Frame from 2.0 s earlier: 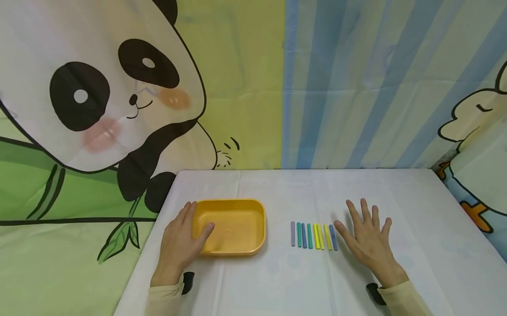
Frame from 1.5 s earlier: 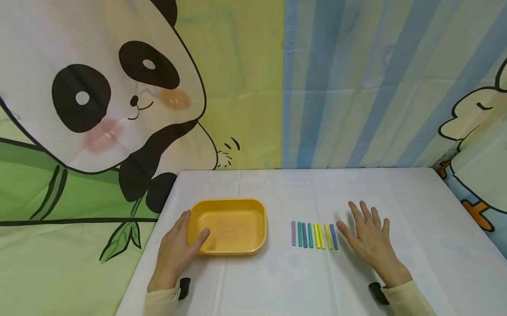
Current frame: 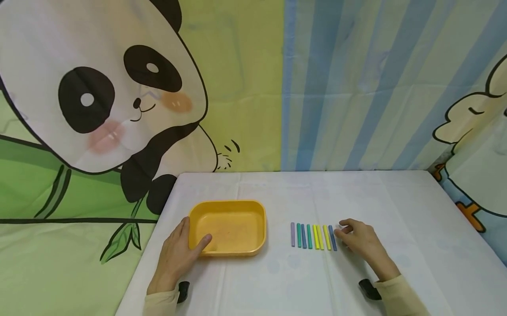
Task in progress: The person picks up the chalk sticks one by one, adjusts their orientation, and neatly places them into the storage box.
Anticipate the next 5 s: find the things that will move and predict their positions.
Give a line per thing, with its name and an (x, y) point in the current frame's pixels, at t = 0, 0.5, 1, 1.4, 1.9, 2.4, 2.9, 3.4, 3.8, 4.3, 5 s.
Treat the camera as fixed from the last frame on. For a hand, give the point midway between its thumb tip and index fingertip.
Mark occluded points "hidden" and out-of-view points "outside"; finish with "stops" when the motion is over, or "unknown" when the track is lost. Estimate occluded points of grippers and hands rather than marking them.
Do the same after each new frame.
blue chalk stick: (333, 238) (333, 238) (332, 238) (332, 238) (332, 238) (333, 237) (334, 233) (319, 226) (297, 222) (260, 219) (228, 220)
right hand: (337, 228) (333, 232) (332, 234) (332, 234) (332, 235) (333, 235) (333, 230) (317, 223) (294, 218) (256, 215) (224, 218)

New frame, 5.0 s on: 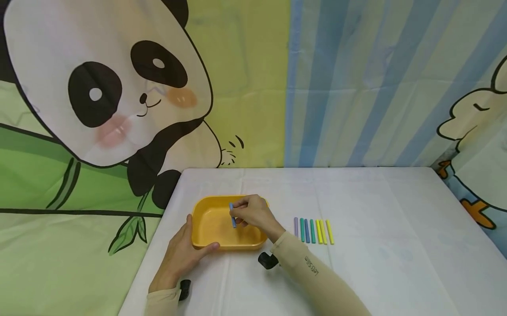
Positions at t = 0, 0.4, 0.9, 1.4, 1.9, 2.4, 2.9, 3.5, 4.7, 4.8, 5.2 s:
blue chalk stick: (233, 215) (224, 219) (215, 225) (217, 231) (206, 234) stops
right hand: (229, 212) (220, 216) (212, 225) (214, 231) (215, 233) (213, 224) (221, 220) (231, 214) (282, 208) (289, 207) (317, 202)

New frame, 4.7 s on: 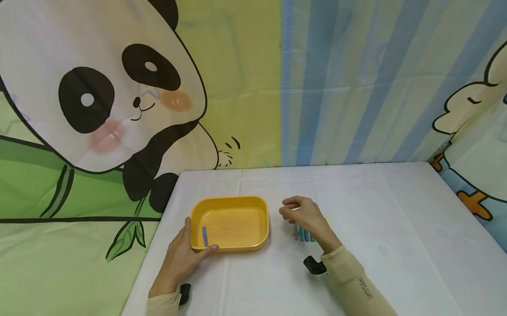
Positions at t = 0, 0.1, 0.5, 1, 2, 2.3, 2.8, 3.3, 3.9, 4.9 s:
yellow chalk stick: (329, 231) (329, 231) (329, 231) (329, 231) (329, 234) (328, 234) (329, 233) (329, 233) (328, 233) (312, 227)
right hand: (280, 208) (286, 206) (314, 201) (326, 217) (329, 229) (329, 229) (328, 230) (328, 230) (327, 229) (309, 222)

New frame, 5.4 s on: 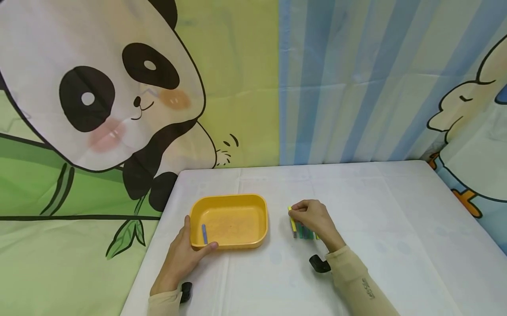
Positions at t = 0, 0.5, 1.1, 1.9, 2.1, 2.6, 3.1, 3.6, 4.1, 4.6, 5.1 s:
yellow chalk stick: (292, 219) (269, 214) (245, 217) (228, 221) (224, 223) (222, 227) (220, 229) (210, 233) stops
right hand: (289, 213) (265, 207) (241, 212) (224, 219) (221, 222) (219, 226) (218, 230) (222, 231) (220, 228) (220, 221) (226, 208)

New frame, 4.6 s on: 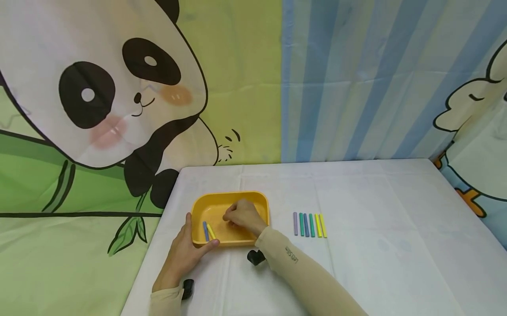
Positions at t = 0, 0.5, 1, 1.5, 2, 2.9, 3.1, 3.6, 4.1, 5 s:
right hand: (222, 219) (228, 207) (238, 203) (253, 201) (268, 204) (307, 209) (313, 211) (323, 219) stops

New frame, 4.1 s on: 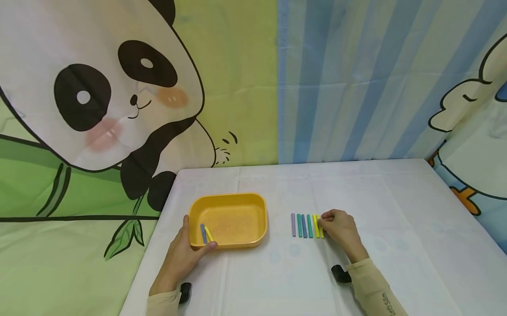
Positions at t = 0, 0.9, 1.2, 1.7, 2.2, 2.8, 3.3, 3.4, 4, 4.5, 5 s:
yellow chalk stick: (321, 226) (321, 226) (321, 226) (322, 225) (318, 221) (299, 214) (279, 210) (276, 210) (252, 208) (236, 212) (227, 220)
right hand: (320, 222) (320, 222) (320, 222) (321, 220) (317, 216) (296, 208) (275, 206) (271, 206) (249, 204) (232, 209) (223, 219)

